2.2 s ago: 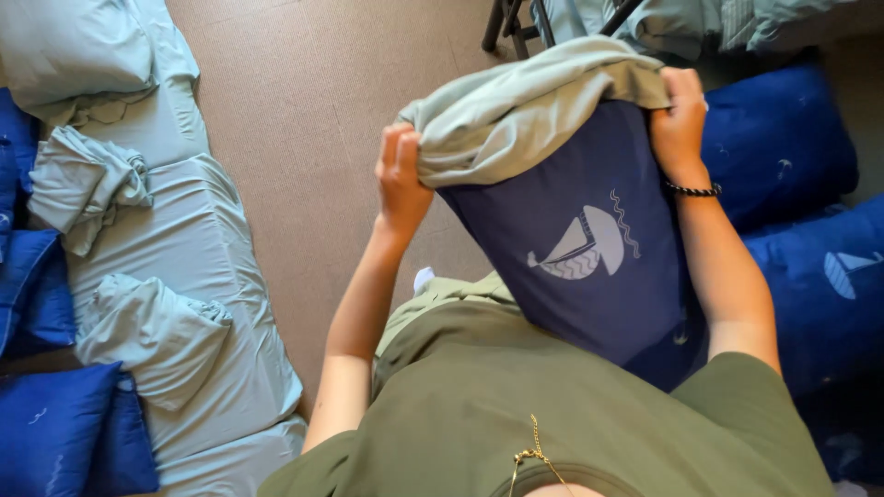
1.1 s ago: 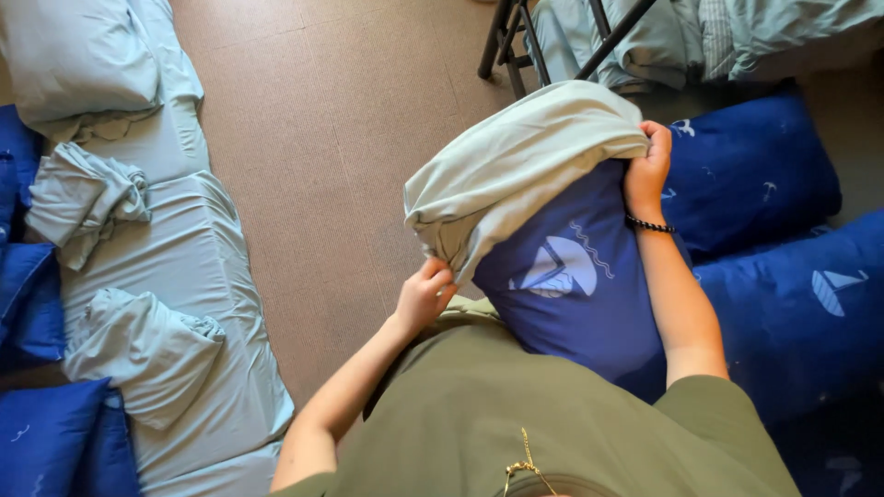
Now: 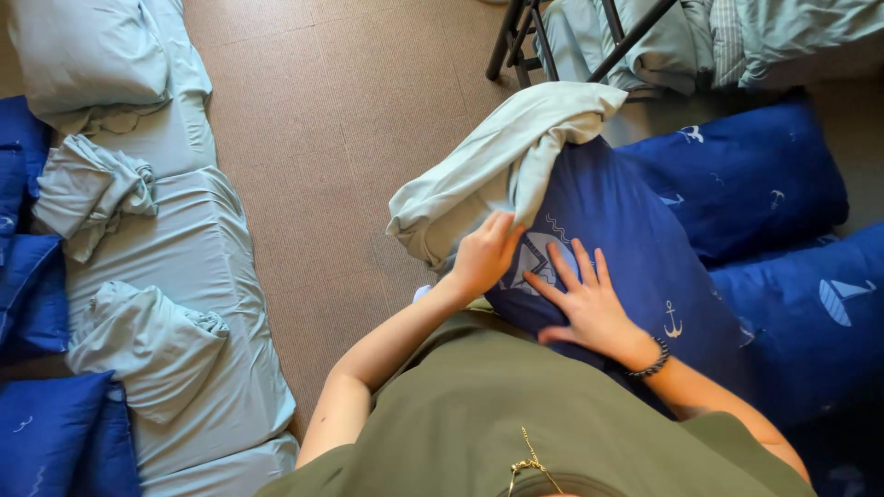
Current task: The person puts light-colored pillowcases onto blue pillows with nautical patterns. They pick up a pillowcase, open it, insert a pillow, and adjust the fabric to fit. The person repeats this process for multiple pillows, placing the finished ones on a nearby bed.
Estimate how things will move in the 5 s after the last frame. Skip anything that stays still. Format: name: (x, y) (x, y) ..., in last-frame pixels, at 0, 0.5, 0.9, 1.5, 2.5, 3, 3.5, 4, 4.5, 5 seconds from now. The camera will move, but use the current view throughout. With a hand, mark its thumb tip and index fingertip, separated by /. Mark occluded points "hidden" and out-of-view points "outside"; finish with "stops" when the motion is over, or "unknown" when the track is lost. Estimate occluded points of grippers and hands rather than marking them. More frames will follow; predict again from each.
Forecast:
blue nautical pillow: (615, 262) (622, 275) (600, 265) (631, 281) (627, 282) (613, 264) (702, 179) (625, 264) (631, 262) (635, 255)
pale green pillowcase: (497, 166) (508, 155) (483, 183) (466, 142) (427, 170) (451, 173) (474, 82) (463, 161) (461, 188) (498, 176)
left hand: (522, 234)/(518, 224) (541, 255)/(534, 246) (518, 232)/(507, 234) (594, 175)/(591, 165) (526, 143)/(519, 143) (553, 179)/(553, 170) (534, 181)/(508, 134) (481, 241)/(468, 233) (527, 258)/(521, 251) (552, 256)/(522, 260)
right hand: (542, 325)/(530, 273) (551, 267)/(557, 257) (626, 201)/(626, 193) (606, 205)/(608, 193) (592, 237)/(592, 219) (636, 237)/(639, 172) (663, 233)/(653, 229) (568, 314)/(563, 303) (540, 297)/(557, 265) (569, 258)/(576, 251)

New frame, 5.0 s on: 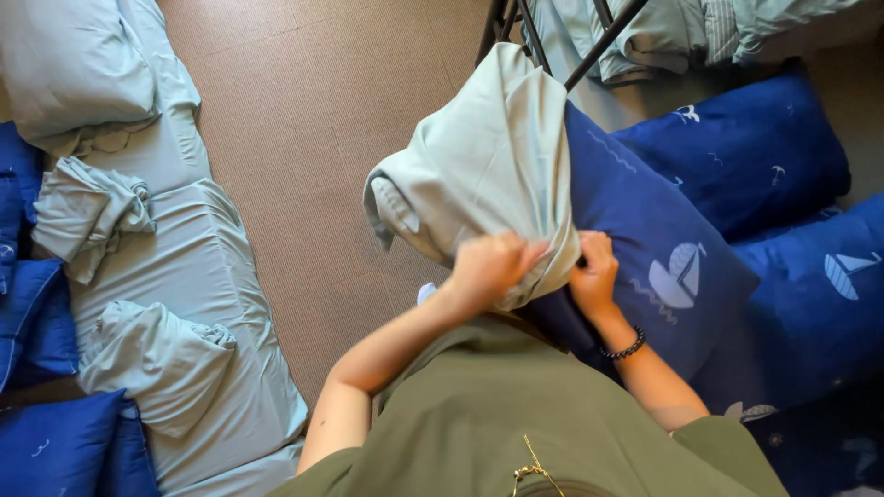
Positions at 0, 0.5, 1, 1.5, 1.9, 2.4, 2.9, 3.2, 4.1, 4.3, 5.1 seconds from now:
blue nautical pillow: (628, 242) (626, 264) (635, 276) (657, 271) (649, 270) (647, 255) (649, 259) (645, 257) (632, 246) stops
pale green pillowcase: (483, 173) (451, 195) (454, 197) (455, 181) (468, 202) (439, 187) (439, 186) (464, 188) (484, 151) (472, 161) (466, 175)
left hand: (545, 249)/(516, 255) (538, 190)/(533, 189) (550, 174)/(524, 172) (616, 171)/(614, 169) (448, 123)/(437, 120) (563, 169)/(560, 164) (492, 187)/(494, 170) (416, 267)/(402, 263) (439, 212)/(438, 216) (449, 224)/(447, 228) (499, 189)/(473, 187)
right hand: (562, 249)/(569, 242) (560, 261)/(555, 251) (606, 198)/(612, 193) (554, 215)/(554, 203) (553, 208)/(558, 201) (543, 203)/(541, 193) (563, 188)/(562, 178) (578, 174)/(577, 164) (525, 278)/(532, 223) (535, 261)/(528, 249) (508, 265)/(507, 262)

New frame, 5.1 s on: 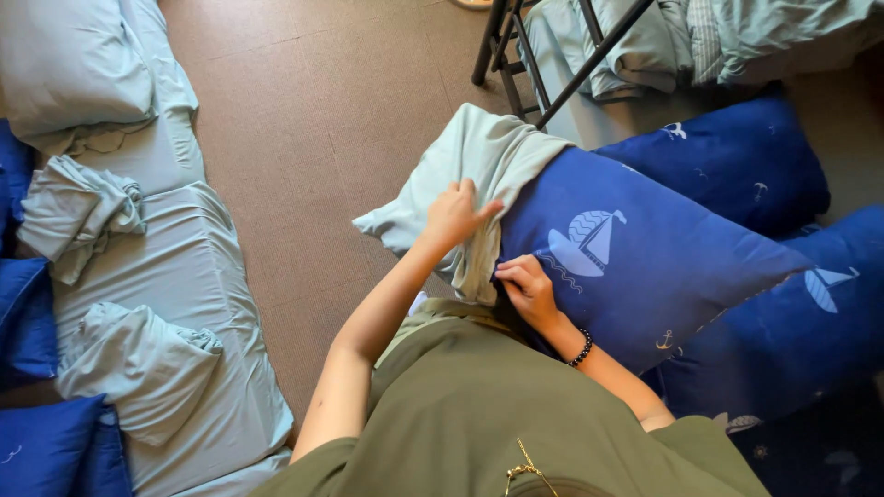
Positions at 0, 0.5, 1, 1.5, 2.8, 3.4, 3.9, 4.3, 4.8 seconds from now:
blue nautical pillow: (622, 255) (627, 252) (623, 263) (651, 280) (657, 277) (638, 286) (585, 258) (582, 257) (522, 262)
pale green pillowcase: (463, 186) (452, 175) (450, 214) (437, 193) (436, 201) (499, 178) (507, 120) (517, 149) (494, 153)
left hand: (494, 201)/(469, 198) (505, 229)/(496, 241) (528, 295)/(519, 293) (519, 193)/(490, 178) (526, 195)/(520, 199) (461, 305)/(458, 293) (430, 178)/(435, 165) (490, 230)/(466, 209) (411, 203)/(406, 198)
right hand: (501, 276)/(501, 273) (505, 283)/(501, 274) (568, 198)/(596, 150) (566, 226)/(571, 217) (562, 236)/(567, 226) (634, 179)/(637, 180) (649, 152)/(633, 147) (640, 166)/(631, 169) (600, 187)/(594, 192)

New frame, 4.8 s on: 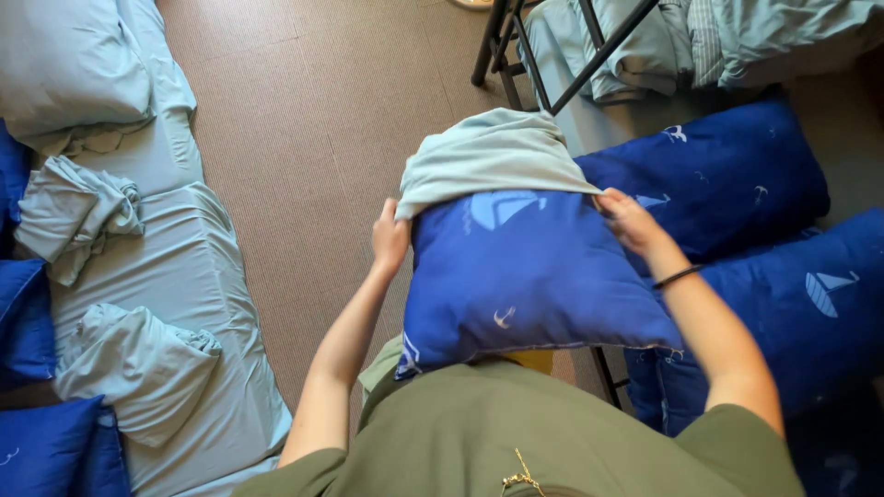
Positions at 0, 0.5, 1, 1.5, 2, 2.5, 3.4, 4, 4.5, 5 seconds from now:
blue nautical pillow: (518, 269) (485, 280) (484, 296) (475, 302) (465, 307) (444, 306) (449, 264) (455, 189) (467, 120) (463, 119)
pale green pillowcase: (490, 159) (460, 183) (452, 210) (443, 214) (460, 224) (463, 237) (494, 312) (439, 262) (443, 207) (450, 173)
left hand: (406, 209)/(400, 203) (404, 220)/(399, 210) (434, 238)/(434, 225) (483, 224)/(484, 219) (403, 266)/(401, 254) (364, 284)/(372, 276) (358, 261)/(352, 263) (354, 186)/(350, 175) (336, 155)/(331, 118) (312, 127)/(311, 120)
right hand: (597, 194)/(591, 199) (528, 238)/(525, 236) (534, 228)/(534, 215) (484, 235)/(475, 215) (529, 255)/(533, 229) (537, 258)/(544, 238) (534, 236)/(525, 225) (559, 189)/(559, 181) (579, 149)/(581, 110) (619, 110)/(614, 86)

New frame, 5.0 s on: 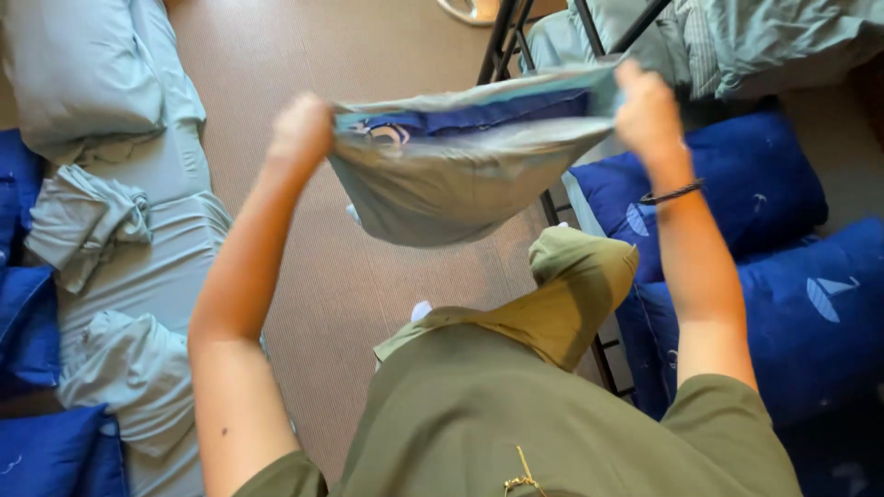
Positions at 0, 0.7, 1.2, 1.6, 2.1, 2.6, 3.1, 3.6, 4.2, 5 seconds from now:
pale green pillowcase: (456, 173) (461, 169) (475, 126) (454, 174) (494, 161) (470, 163) (429, 180) (330, 230) (49, 190) outside
left hand: (319, 127)/(319, 120) (276, 111)/(278, 111) (345, 149)/(333, 121) (380, 122)/(391, 131) (346, 135)/(359, 144) (362, 125)/(390, 119) (344, 164)/(352, 159) (296, 280)/(305, 287) (148, 282)/(166, 283) outside
right hand: (625, 109)/(620, 85) (698, 68)/(691, 65) (606, 122)/(597, 124) (467, 176)/(464, 180) (642, 75)/(614, 67) (628, 153)/(585, 122) (515, 164)/(492, 166) (394, 173)/(397, 181) (243, 138)/(253, 149) (121, 112)/(134, 102)

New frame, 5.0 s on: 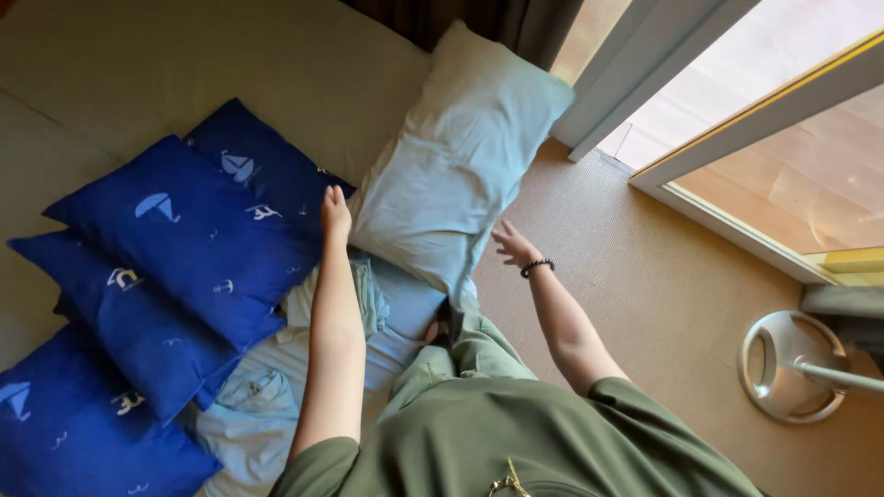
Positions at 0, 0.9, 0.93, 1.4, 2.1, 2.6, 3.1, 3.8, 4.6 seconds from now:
left hand: (339, 188)/(337, 191) (458, 204)/(460, 217) (469, 201)/(471, 219) outside outside outside outside outside (226, 476)/(239, 464)
right hand: (494, 232)/(504, 220) (516, 235)/(507, 222) (521, 239)/(512, 226) (726, 479)/(724, 444) outside outside outside outside (324, 314)/(322, 316)

